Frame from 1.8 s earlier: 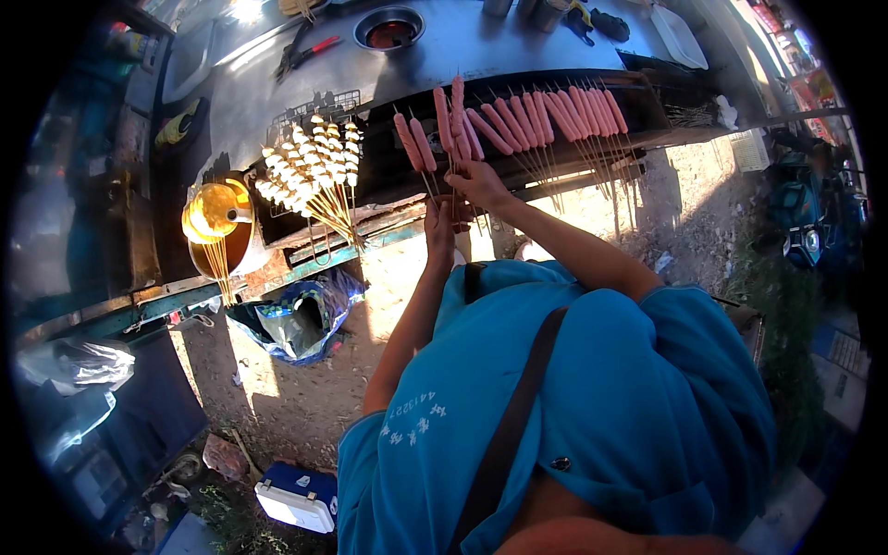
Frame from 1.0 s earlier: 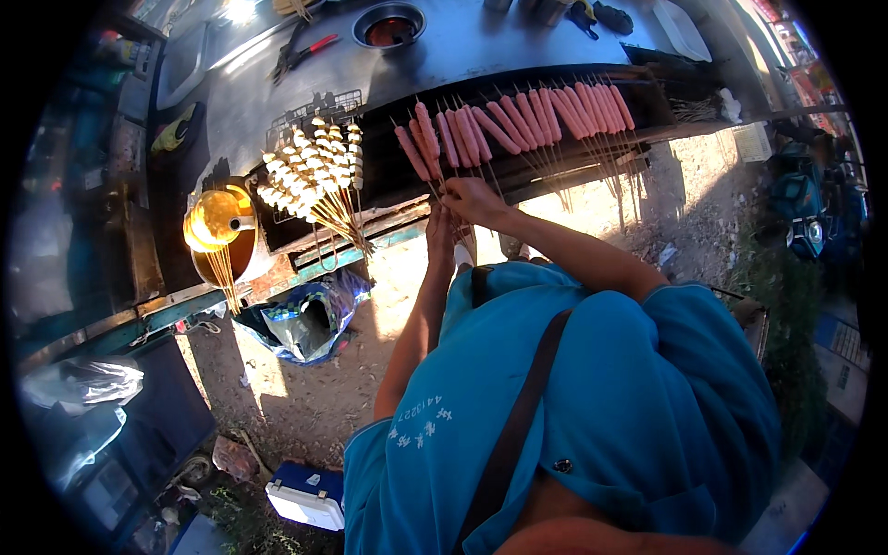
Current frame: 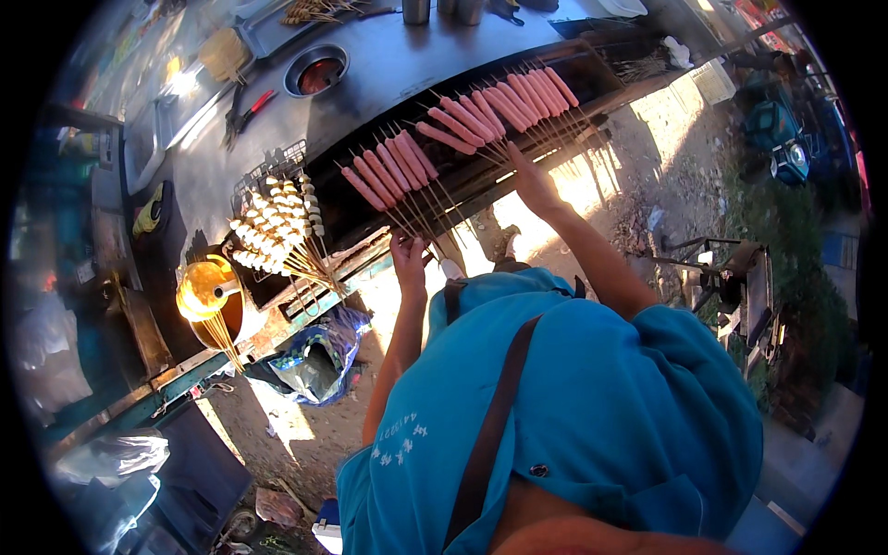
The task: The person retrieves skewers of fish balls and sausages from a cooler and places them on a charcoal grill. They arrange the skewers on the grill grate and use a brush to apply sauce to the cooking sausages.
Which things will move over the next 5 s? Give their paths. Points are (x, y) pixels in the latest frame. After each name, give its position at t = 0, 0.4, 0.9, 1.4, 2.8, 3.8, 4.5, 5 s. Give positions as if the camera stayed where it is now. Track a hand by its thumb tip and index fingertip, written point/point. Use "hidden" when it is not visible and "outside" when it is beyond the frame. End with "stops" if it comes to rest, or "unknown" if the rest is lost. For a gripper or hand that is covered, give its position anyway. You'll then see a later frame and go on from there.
bunch of five sausage skewers: (463, 122) (450, 133) stops
bunch of three sausage skewers: (554, 90) (554, 90) (554, 90) (554, 90) (554, 90) (554, 90) (527, 97) (543, 94)
left hand: (417, 239)/(402, 229) (404, 261)/(392, 251) (393, 262)/(383, 249) (390, 265)/(381, 253) (376, 269)/(368, 258) (376, 281)/(366, 270) (453, 256)/(435, 246) (461, 232)/(430, 222)
right hand: (519, 174)/(513, 143) (486, 188)/(469, 180) (502, 175)/(498, 169) (502, 171)/(492, 185) (548, 161)/(549, 131) (569, 150)/(587, 120) (541, 153)/(526, 149) (528, 77)/(523, 82)

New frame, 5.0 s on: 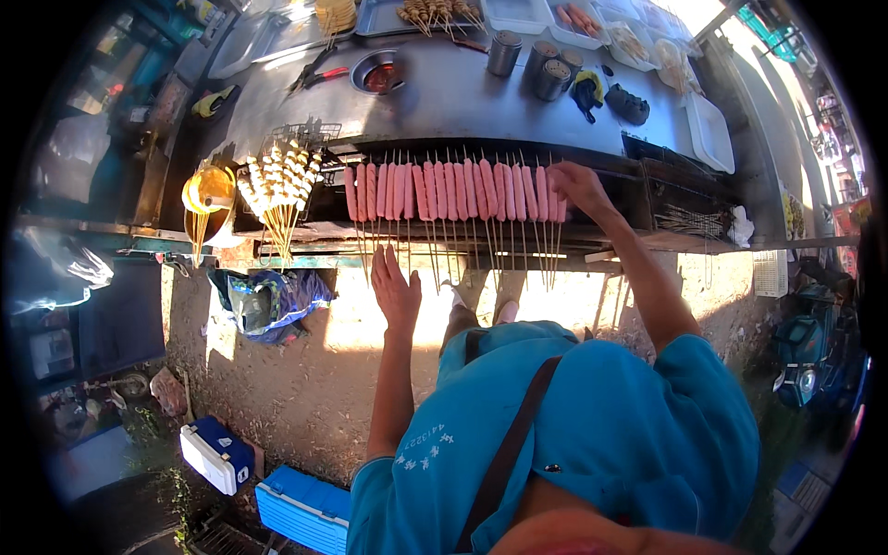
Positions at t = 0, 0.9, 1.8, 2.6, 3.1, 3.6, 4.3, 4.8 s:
black-handled basting brush: (394, 75) (376, 73) (350, 178) (351, 125) (348, 190) (376, 69) (371, 79) (395, 153)
left hand: (413, 274)/(389, 249) (378, 267)/(380, 256) (382, 263)/(363, 246) (369, 262)/(371, 250) (377, 262)/(385, 254) (377, 266)/(387, 256) (407, 271)/(389, 247) (419, 269)/(389, 243)
right hand: (554, 171)/(550, 174) (391, 65)/(390, 61) (356, 157)/(360, 158) (374, 96)/(377, 99) (353, 173)/(359, 172) (394, 59)/(395, 57) (393, 91)/(389, 90) (403, 128)/(407, 130)

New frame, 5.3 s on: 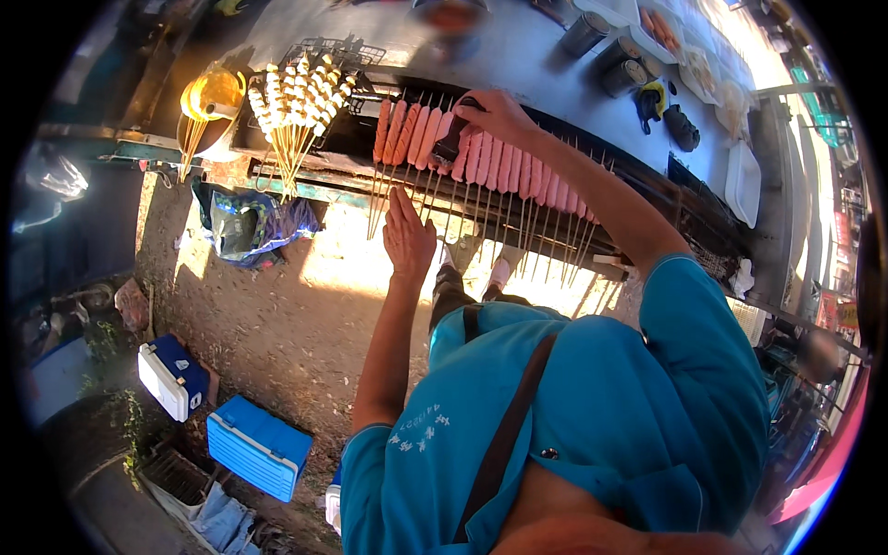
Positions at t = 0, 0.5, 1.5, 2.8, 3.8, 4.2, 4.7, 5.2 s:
black-handled basting brush: (452, 136) (495, 72) (484, 46) (487, 118) (498, 131) (537, 119) (578, 109) (535, 126)
left hand: (424, 221)/(398, 188) (413, 213)/(408, 183) (426, 219)/(439, 203) (431, 246)/(421, 224) (492, 244)/(463, 210) (485, 242)/(457, 208) (451, 226)/(440, 198) (474, 230)/(487, 216)
right hand: (463, 96)/(465, 101) (529, 49)/(519, 51) (498, 29)/(495, 30) (501, 98)/(497, 99) (509, 111)/(506, 112) (543, 107)/(541, 109) (614, 97)/(601, 93) (549, 110)/(546, 111)

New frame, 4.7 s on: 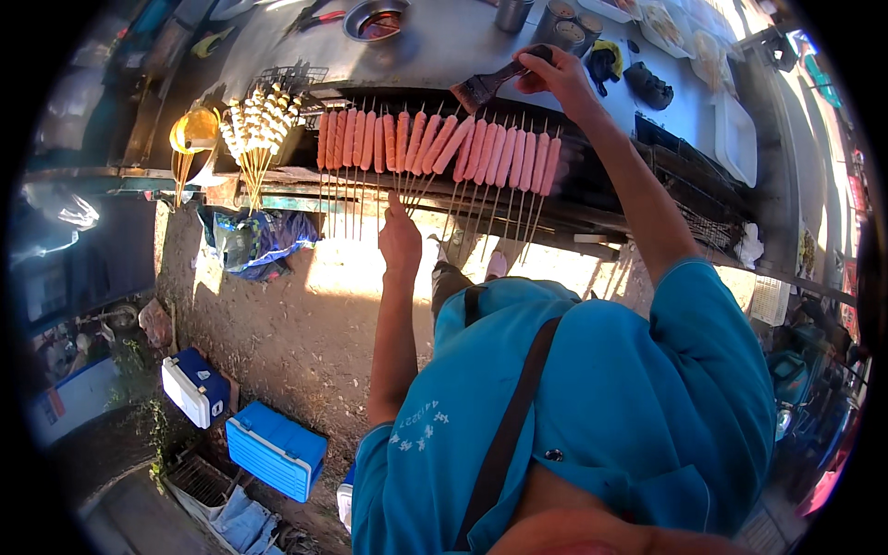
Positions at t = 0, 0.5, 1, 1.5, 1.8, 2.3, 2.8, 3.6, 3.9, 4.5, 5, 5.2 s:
black-handled basting brush: (494, 80) (467, 109) (410, 138) (388, 22) (380, 30) (407, 122) (475, 91) (406, 25) (432, 46) (495, 105) (527, 115) (485, 153)
left hand: (405, 219)/(391, 194) (426, 221)/(441, 206) (420, 210)/(441, 205) (416, 220)/(429, 214) (417, 220)/(426, 212) (408, 214)/(421, 211) (407, 213)/(420, 208) (422, 233)/(418, 216) (434, 248)/(415, 218) (476, 239)/(447, 208) (475, 237)/(444, 207) (473, 238)/(439, 207)
right hand: (526, 58)/(517, 58) (476, 90)/(477, 92) (422, 100)/(425, 99) (392, 22)/(391, 16) (388, 32)/(390, 26) (411, 101)/(411, 98) (474, 87)/(476, 88) (401, 22)/(398, 19) (409, 28)/(407, 23) (500, 100)/(499, 96) (529, 107)/(527, 107) (501, 124)/(500, 122)

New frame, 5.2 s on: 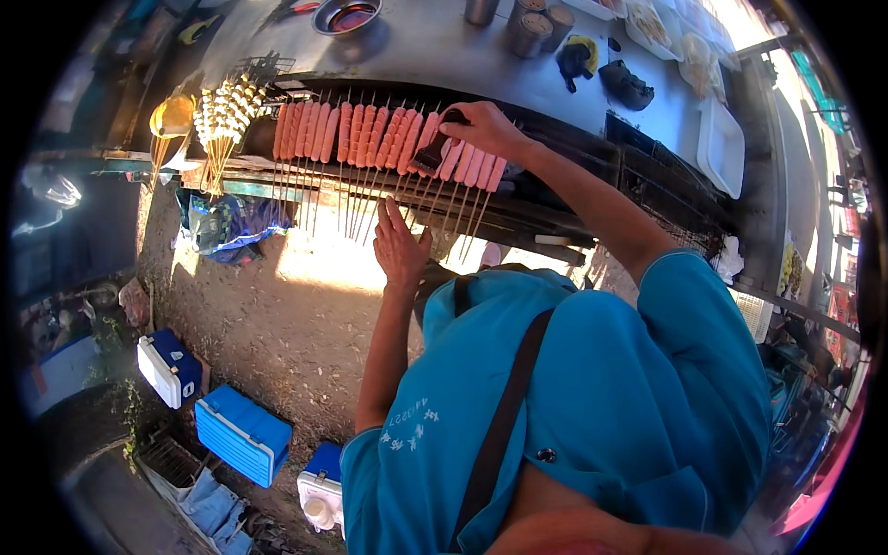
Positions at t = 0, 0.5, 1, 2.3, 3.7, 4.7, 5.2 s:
black-handled basting brush: (436, 146) (471, 100) (457, 141) (385, 9) (479, 151) (508, 111) (521, 125)
left hand: (424, 232)/(389, 199) (409, 222)/(395, 191) (422, 223)/(439, 209) (441, 227)/(452, 216) (470, 238)/(446, 203) (468, 230)/(482, 215) (469, 228)/(481, 213)
right hand: (453, 116)/(454, 114) (493, 80)/(488, 79) (478, 107)/(477, 110) (398, 10)/(393, 5) (492, 119)/(494, 118) (514, 106)/(511, 105) (532, 109)/(529, 107)

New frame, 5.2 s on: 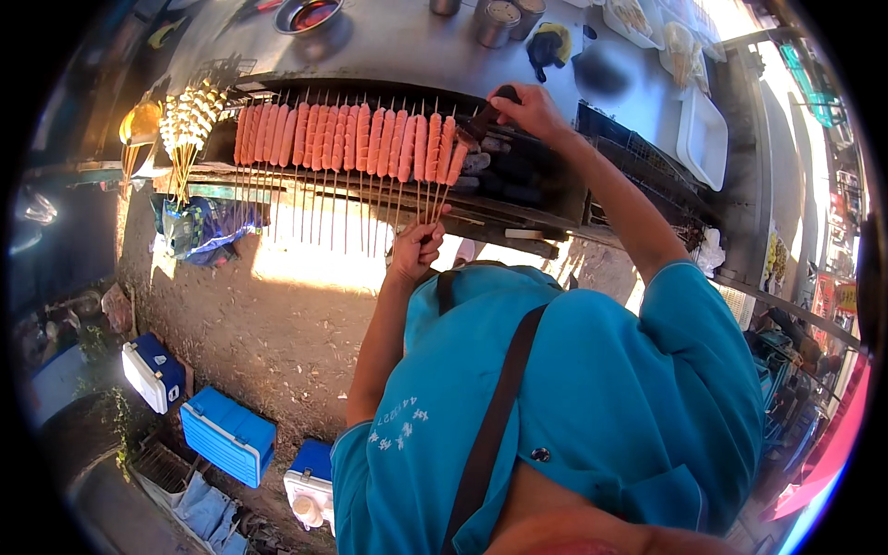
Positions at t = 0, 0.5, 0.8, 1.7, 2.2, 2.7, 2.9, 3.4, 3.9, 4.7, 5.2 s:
black-handled basting brush: (483, 119) (476, 137) (474, 111) (480, 100) (501, 123) (456, 145) (467, 99) (471, 135) (401, 95) (414, 139) (399, 81)
left hand: (433, 227)/(445, 211) (431, 224)/(442, 215) (431, 223)/(443, 215) (431, 220)/(442, 213) (430, 225)/(407, 198) (430, 227)/(447, 212) (425, 224)/(441, 211) (428, 226)/(424, 205) (388, 222)/(362, 194) (387, 221)/(404, 203) (391, 222)/(408, 206)
right hand: (494, 102)/(492, 100) (494, 120)/(490, 118) (483, 107)/(480, 104) (485, 97)/(482, 93) (525, 111)/(519, 106) (476, 127)/(471, 122) (468, 95)/(468, 91) (482, 109)/(480, 108) (399, 88)/(408, 87) (430, 109)/(432, 108) (401, 76)/(405, 74)

